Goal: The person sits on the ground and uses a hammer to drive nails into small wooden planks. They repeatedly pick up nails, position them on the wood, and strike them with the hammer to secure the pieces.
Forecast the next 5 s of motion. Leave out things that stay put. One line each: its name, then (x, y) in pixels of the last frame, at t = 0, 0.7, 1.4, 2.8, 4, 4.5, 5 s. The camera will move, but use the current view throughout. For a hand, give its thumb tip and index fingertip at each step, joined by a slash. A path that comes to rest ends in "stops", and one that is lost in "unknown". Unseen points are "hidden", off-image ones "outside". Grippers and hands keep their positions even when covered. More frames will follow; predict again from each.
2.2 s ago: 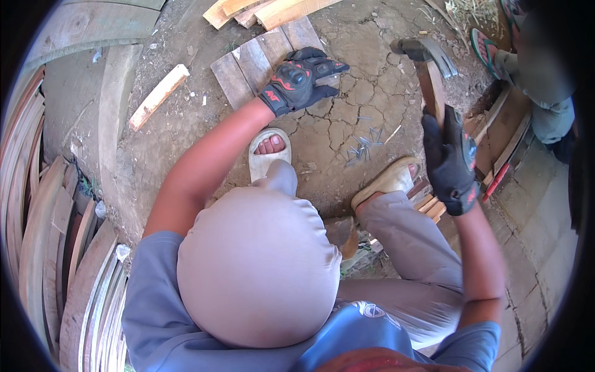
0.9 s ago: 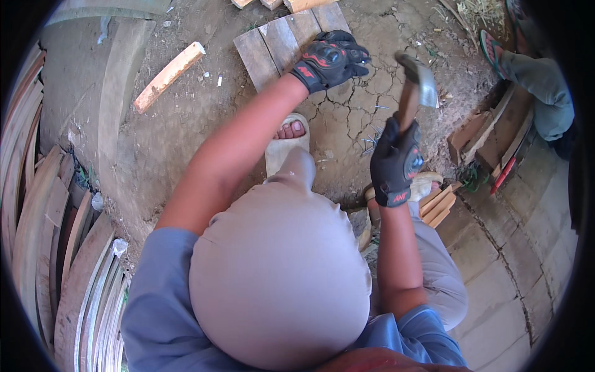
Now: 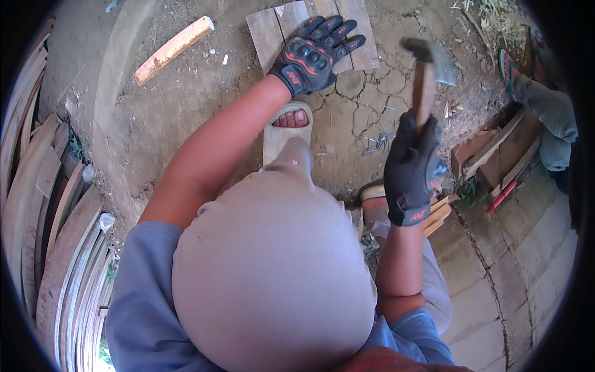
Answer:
claw hammer with wooden handle: (424, 88) (410, 93) (397, 91) (456, 144) (444, 122) (432, 104) (422, 122)
right hand: (405, 119)/(415, 117) (395, 121)/(404, 124) (391, 119)/(401, 120) (399, 136)/(402, 130) (411, 130)/(418, 128) (409, 110)/(411, 120) (392, 127)/(398, 124)

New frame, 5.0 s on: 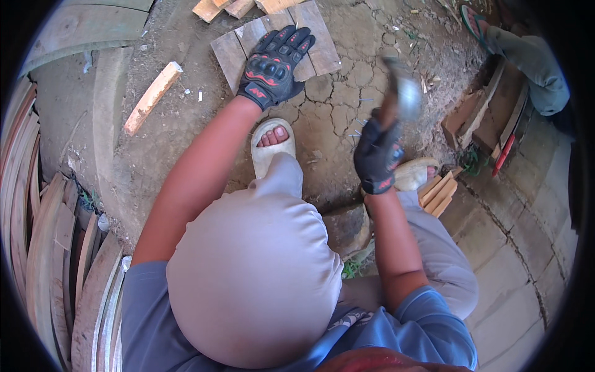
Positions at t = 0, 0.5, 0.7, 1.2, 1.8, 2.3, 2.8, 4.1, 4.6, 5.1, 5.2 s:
claw hammer with wooden handle: (393, 102) (360, 92) (431, 131) (357, 96) (385, 113) (371, 98) (379, 119) (364, 93) (370, 104) (365, 103) (371, 107)
right hand: (364, 116)/(371, 111) (355, 120)/(362, 115) (375, 135)/(376, 123) (351, 118)/(358, 120) (353, 125)/(363, 119) (354, 117)/(363, 107) (351, 120)/(358, 118) (351, 116)/(358, 112) (357, 127)/(362, 118) stops

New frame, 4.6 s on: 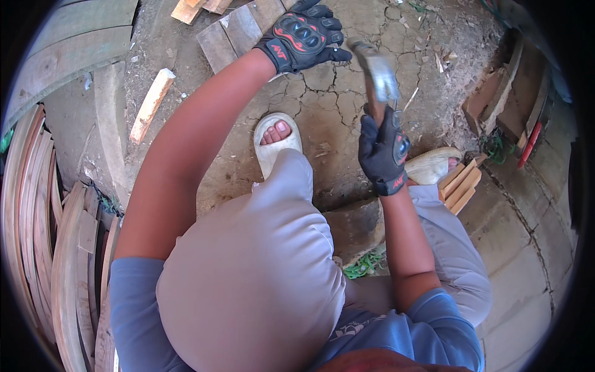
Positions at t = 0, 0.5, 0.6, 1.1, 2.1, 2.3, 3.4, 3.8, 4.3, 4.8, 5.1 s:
claw hammer with wooden handle: (376, 91) (371, 90) (379, 93) (375, 92) (389, 103) (411, 101) (374, 109) (350, 113) (364, 96) (350, 70) (350, 57)
left hand: (341, 52)/(330, 46) (341, 51)/(334, 43) (342, 50)/(335, 42) (336, 54)/(333, 42) (314, 57)/(335, 23) (316, 59)/(338, 24) (317, 58)/(340, 22) (314, 58)/(337, 22) (316, 58)/(340, 19) stops
right hand: (362, 119)/(368, 108) (363, 118)/(369, 109) (366, 120)/(373, 111) (369, 117)/(376, 106) (358, 125)/(368, 118) (366, 124)/(375, 117) (364, 134)/(371, 115) (379, 133)/(387, 121) (396, 86)/(401, 81) (383, 62)/(385, 55) (381, 50)/(373, 46)

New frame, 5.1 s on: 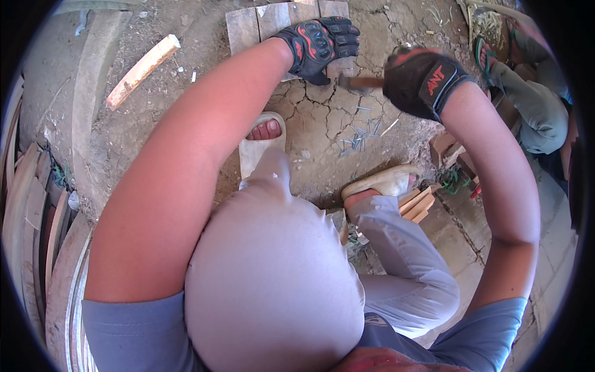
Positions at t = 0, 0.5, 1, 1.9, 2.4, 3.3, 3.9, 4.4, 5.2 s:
claw hammer with wooden handle: (364, 83) (364, 94) (335, 101) (342, 103) (384, 117) (367, 103) (400, 135) (388, 108) (389, 119)
left hand: (326, 74)/(355, 47) (327, 73)/(358, 46) (325, 76)/(356, 49) (321, 71)/(351, 47) (313, 79)/(350, 44) (320, 70)/(359, 40) stops
right hand: (395, 86)/(385, 79) (387, 102)/(404, 99) (357, 139)/(363, 118) (349, 144)/(363, 126) (366, 154)/(375, 138) (354, 139)/(365, 141) (358, 149)/(362, 149) (366, 141)/(368, 141) (357, 135)/(363, 135)

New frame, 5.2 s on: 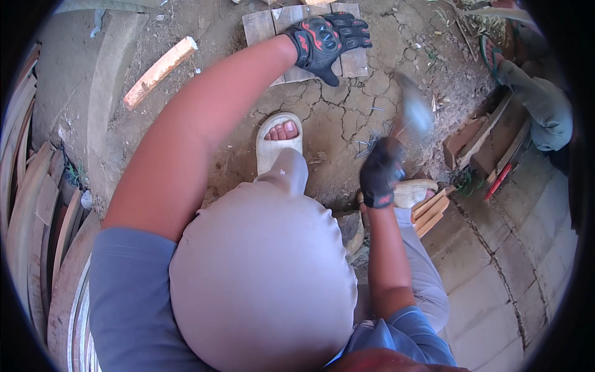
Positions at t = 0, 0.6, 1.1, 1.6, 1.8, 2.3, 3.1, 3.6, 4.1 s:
claw hammer with wooden handle: (404, 119) (431, 151) (377, 102) (402, 135) (407, 106) (370, 110) (371, 92) (394, 117) (391, 92)

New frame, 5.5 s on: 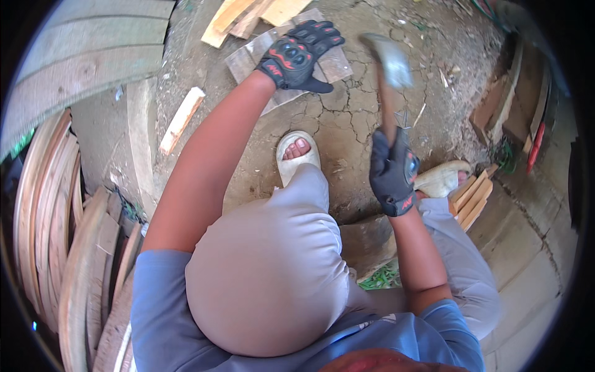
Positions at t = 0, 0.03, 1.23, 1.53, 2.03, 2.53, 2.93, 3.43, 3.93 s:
claw hammer with wooden handle: (388, 93) (400, 98) (518, 174) (539, 137) (518, 141) (526, 151) (527, 152) (525, 142) (502, 104)
left hand: (330, 82)/(343, 37) (331, 81)/(344, 37) (371, 110)/(379, 93) (382, 116)/(389, 105) (394, 119)/(401, 111) (391, 117)/(398, 112) (383, 120)/(390, 114) stops
right hand: (372, 141)/(379, 134) (376, 139)/(383, 133) (520, 223)/(518, 229) (541, 190)/(533, 196) (529, 186)/(523, 197) (531, 188)/(524, 192) (532, 187)/(523, 187) (531, 181)/(523, 188) (519, 150)/(518, 158)

